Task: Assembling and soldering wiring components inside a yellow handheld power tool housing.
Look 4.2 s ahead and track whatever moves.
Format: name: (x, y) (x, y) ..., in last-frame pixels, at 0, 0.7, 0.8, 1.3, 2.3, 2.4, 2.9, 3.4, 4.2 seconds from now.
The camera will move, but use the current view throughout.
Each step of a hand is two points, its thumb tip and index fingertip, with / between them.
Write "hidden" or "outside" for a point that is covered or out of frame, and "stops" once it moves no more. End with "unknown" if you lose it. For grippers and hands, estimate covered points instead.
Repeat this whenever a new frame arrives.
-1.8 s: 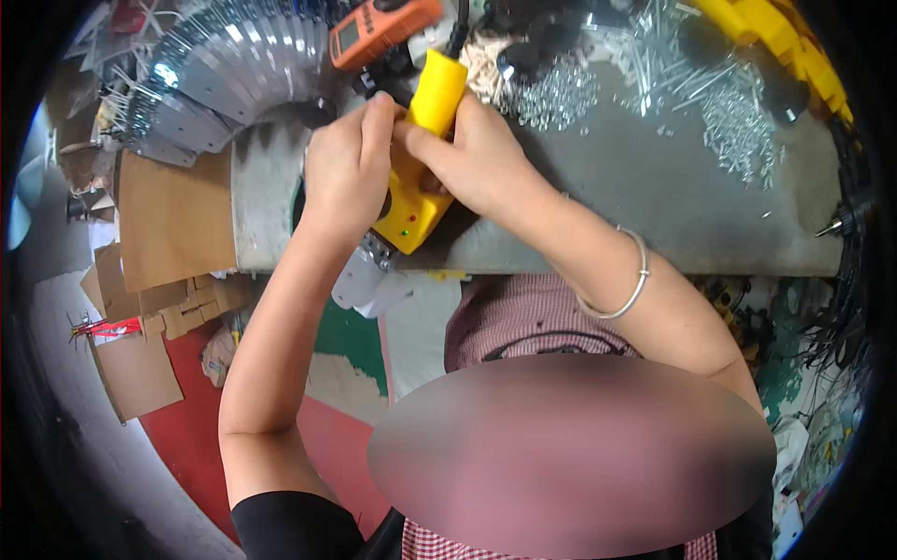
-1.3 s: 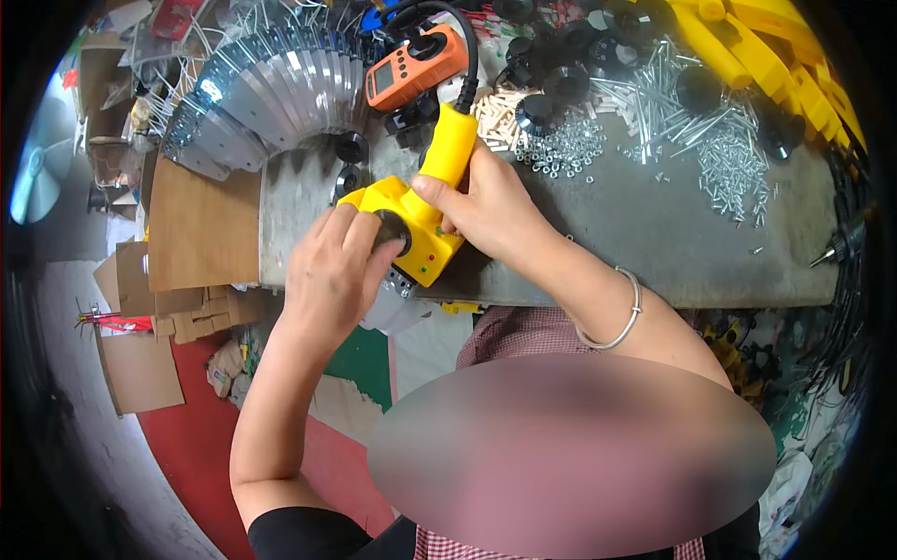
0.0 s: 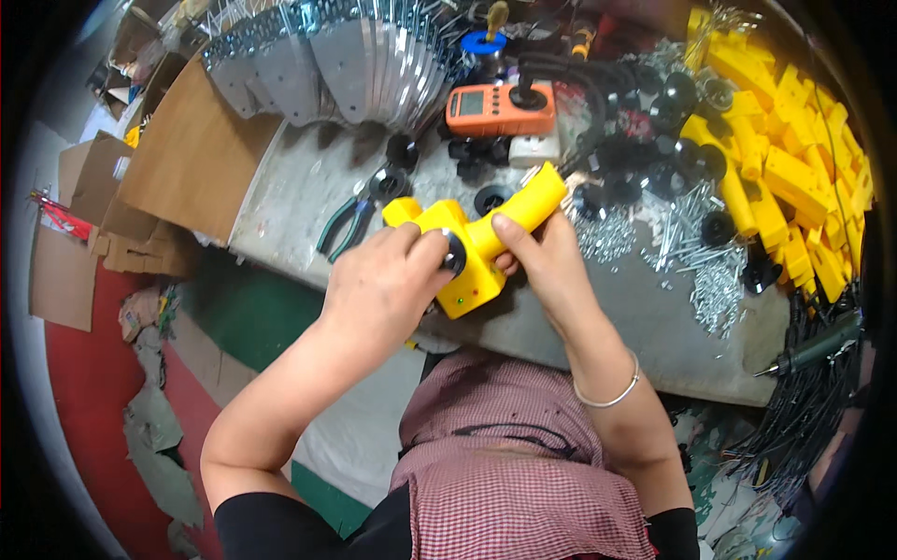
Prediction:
assembled yellow pipe welder with dial and cord: (462, 256) (459, 259) (459, 259) (418, 269) (345, 355) (357, 353) (388, 362) stops
left hand: (427, 279)/(434, 251) (329, 276)/(329, 256) (320, 295)/(323, 278) (488, 217)/(457, 130) (357, 359)/(357, 361) (376, 367)/(372, 366) (420, 395)/(425, 389) (256, 305)/(252, 286) (356, 72)/(305, 72)
right hand: (494, 214)/(504, 213) (543, 90)/(533, 74) (553, 93)/(544, 82) outside (189, 467)/(192, 458) (196, 449)/(210, 452) (276, 507)/(355, 530) outside (670, 420)/(662, 398)

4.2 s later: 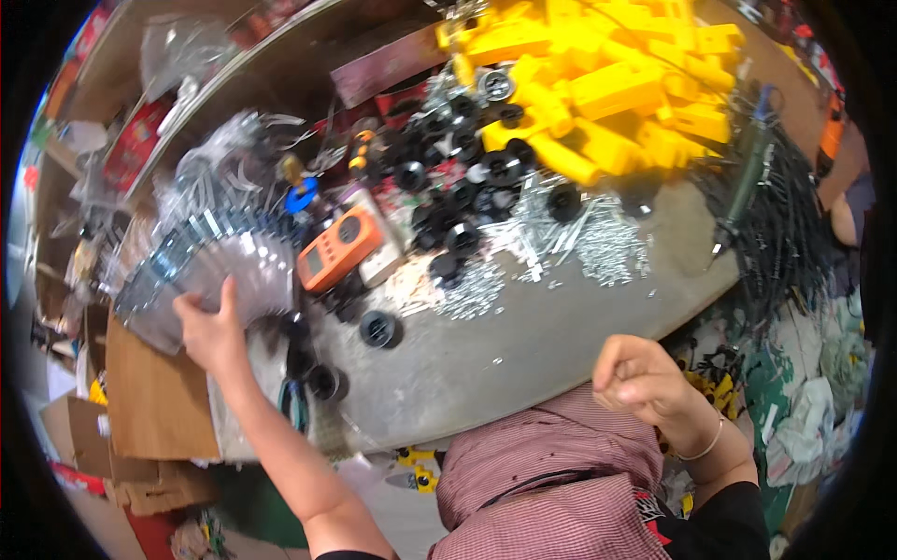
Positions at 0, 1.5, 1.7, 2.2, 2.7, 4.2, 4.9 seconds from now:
metal heating plate with perforated bracket: hidden (531, 338) (530, 343) (530, 344) (534, 342) (510, 330) (545, 338)
yellow plastic housing shell: hidden (615, 112) (627, 114) outside stops
left hand: (227, 282)/(194, 300) (508, 404)/(493, 340) (509, 403)/(493, 341) (511, 404)/(493, 342) (505, 404)/(494, 341) (508, 383)/(488, 308) (538, 397)/(525, 335)
right hand: (619, 394)/(597, 383) (626, 137)/(629, 112) (654, 121)/(655, 92) (682, 9)/outside (626, 183)/(613, 172) (586, 345)/(590, 331) (647, 315)/(653, 316)

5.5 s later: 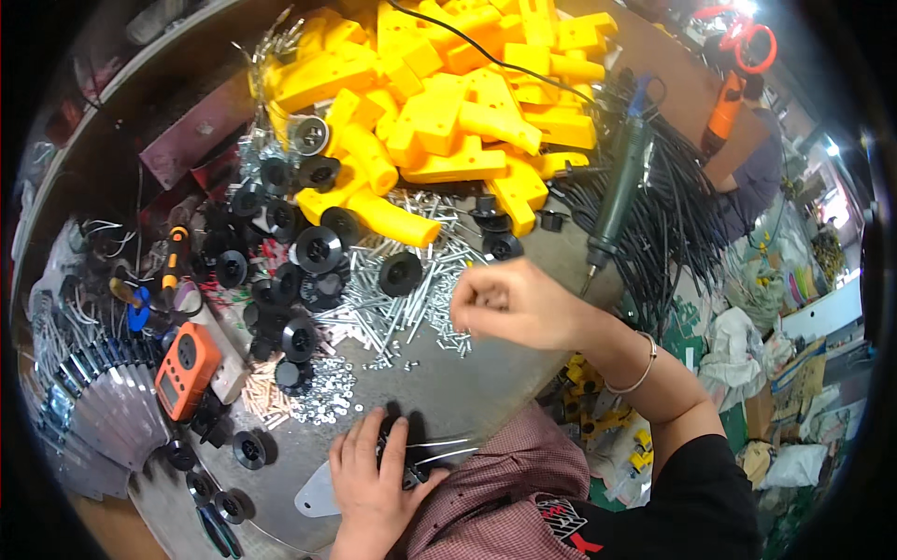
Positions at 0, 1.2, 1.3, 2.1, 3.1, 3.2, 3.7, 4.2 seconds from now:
metal heating plate with perforated bracket: (381, 466) (402, 518) stops
yellow housing half with dial hole: hidden (293, 478) (291, 477) (273, 491) (287, 444) (287, 445) (290, 428) (273, 397)
yellow plastic housing shell: hidden (450, 177) (450, 177) outside outside outside outside outside
left hand: (440, 472)/(398, 422) (230, 465)/(274, 420) (234, 479)/(269, 423) (272, 498)/(242, 415) (268, 403)/(240, 312) (263, 391)/(234, 302) (326, 490)/(273, 411) (343, 444)/(269, 351)
right hand: (453, 319)/(454, 311) (468, 266)/(495, 231) (467, 263)/(495, 229) outside outside outside (425, 331)/(378, 222) (582, 398)/(558, 271)

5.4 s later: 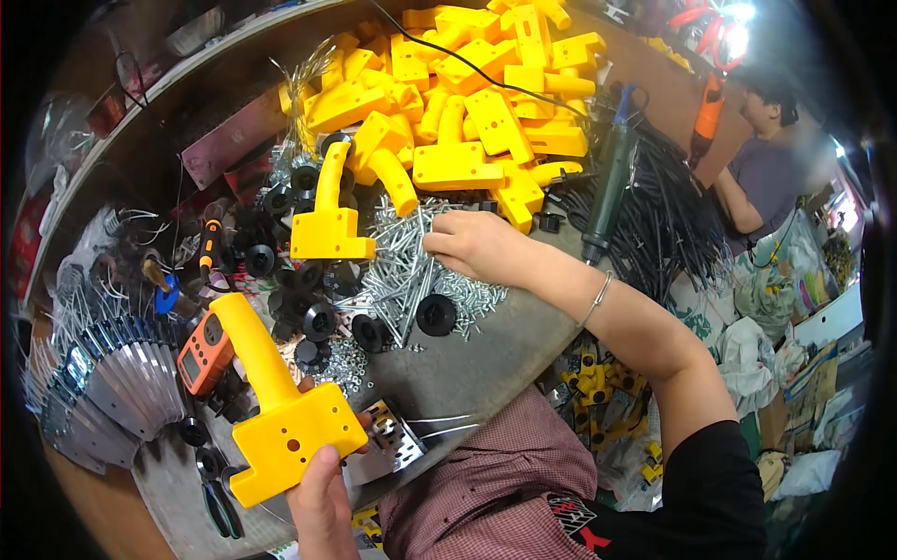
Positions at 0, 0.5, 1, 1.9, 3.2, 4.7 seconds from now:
black plastic spacer plate: hidden hidden hidden hidden (404, 426) (406, 444)
yellow housing half with dial hole: (292, 427) (303, 389) (316, 416) (342, 420) (431, 400) (430, 410)
dark green electric screwdriver: (610, 189) (610, 189) (610, 189) (610, 189) (610, 189) (534, 293)
long silver screw: hidden (378, 355) (366, 381) hidden hidden hidden
long silver screw: hidden (424, 377) (403, 414) (323, 441) hidden hidden
left hand: (328, 447)/(300, 394) (344, 425)/(314, 382) (365, 436)/(314, 393) (381, 414)/(339, 389) (442, 459)/(376, 378) (439, 469)/(382, 403)
right hand: (445, 259)/(435, 249) (406, 320)/(401, 294) (379, 377)/(371, 354) (331, 400)/(321, 377) (467, 407)/(455, 368) (565, 242)/(538, 249)

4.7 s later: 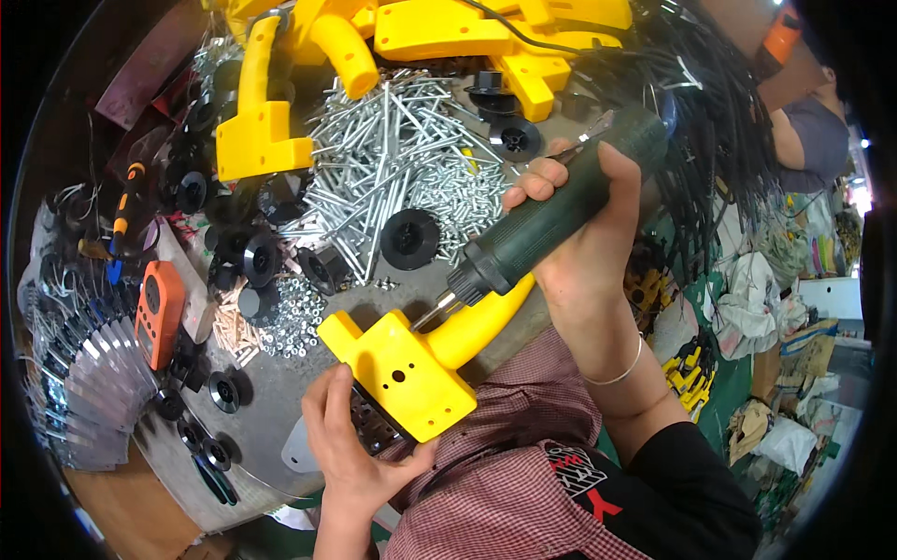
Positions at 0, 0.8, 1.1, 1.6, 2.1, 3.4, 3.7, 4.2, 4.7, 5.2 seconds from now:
metal heating plate with perforated bracket: (367, 423) (339, 420) stops
dark green electric screwdriver: (558, 210) (558, 210) (561, 210) (561, 212) (556, 217) (593, 213) (629, 271) (608, 298) (599, 304) (586, 309)
left hand: (426, 430)/(347, 366) (286, 404)/(290, 376) (290, 398)/(284, 381) (365, 394)/(357, 401) (367, 391)/(356, 396) (311, 395)/(300, 385) (298, 391)/(294, 385) (404, 438)/(396, 443) (401, 437)/(390, 436) (412, 438)/(403, 433)
right hand: (609, 144)/(567, 147) (615, 143)/(565, 132) (621, 139)/(572, 128) (626, 139)/(580, 130) (630, 139)/(582, 140) (682, 143)/(624, 117) (728, 199)/(674, 165) (700, 224)/(654, 210) (687, 227)/(638, 217) (693, 234)/(647, 223)

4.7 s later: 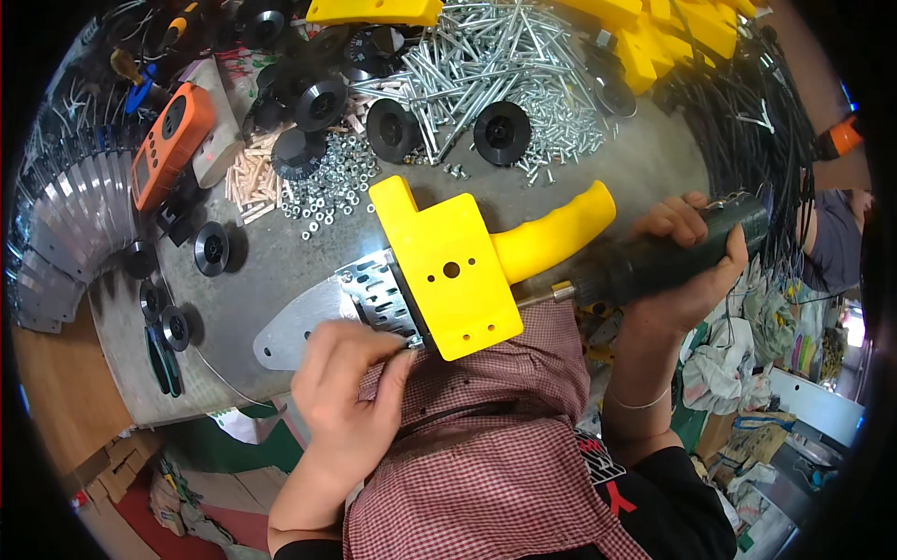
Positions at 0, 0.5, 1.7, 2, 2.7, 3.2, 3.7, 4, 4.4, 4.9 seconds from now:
metal heating plate with perforated bracket: (353, 302) (353, 302) (320, 328) (332, 326) (350, 329) (336, 323) (313, 338) (313, 338) (313, 338) (288, 331)
black plastic spacer plate: (411, 301) (411, 301) (352, 320) (362, 317) (372, 320) (361, 316) (352, 322) (352, 322) (352, 322) hidden
yellow housing half with dial hole: (457, 270) (457, 270) (412, 296) (412, 298) (430, 300) (423, 295) (370, 329) (370, 329) (370, 329) (411, 305)
dark green electric screwdriver: (670, 256) (660, 253) (738, 63) stops
red indicator light with wires: hidden hidden hidden hidden hidden hidden (226, 210) (262, 257) (334, 235) (408, 216)
green indicator light with wires: hidden hidden hidden hidden hidden hidden (249, 129) (337, 259) (469, 245) (451, 231)
left hand: (405, 356)/(396, 350) (418, 361)/(414, 350) (315, 328)/(292, 280) (385, 371)/(334, 289) (392, 377)/(340, 296) (384, 365)/(331, 290) (278, 315)/(257, 280) (288, 298)/(300, 277) (257, 302)/(247, 294) (414, 368)/(393, 340)
right hand: (738, 230)/(703, 203) (744, 234)/(711, 209) (498, 259)/(520, 245) (339, 69)/(345, 62) (322, 25)/(331, 12) (321, 16)/(329, 8) (197, 141)/(232, 121) (294, 303)/(301, 266) (423, 293)/(436, 272) (417, 238)/(436, 228)

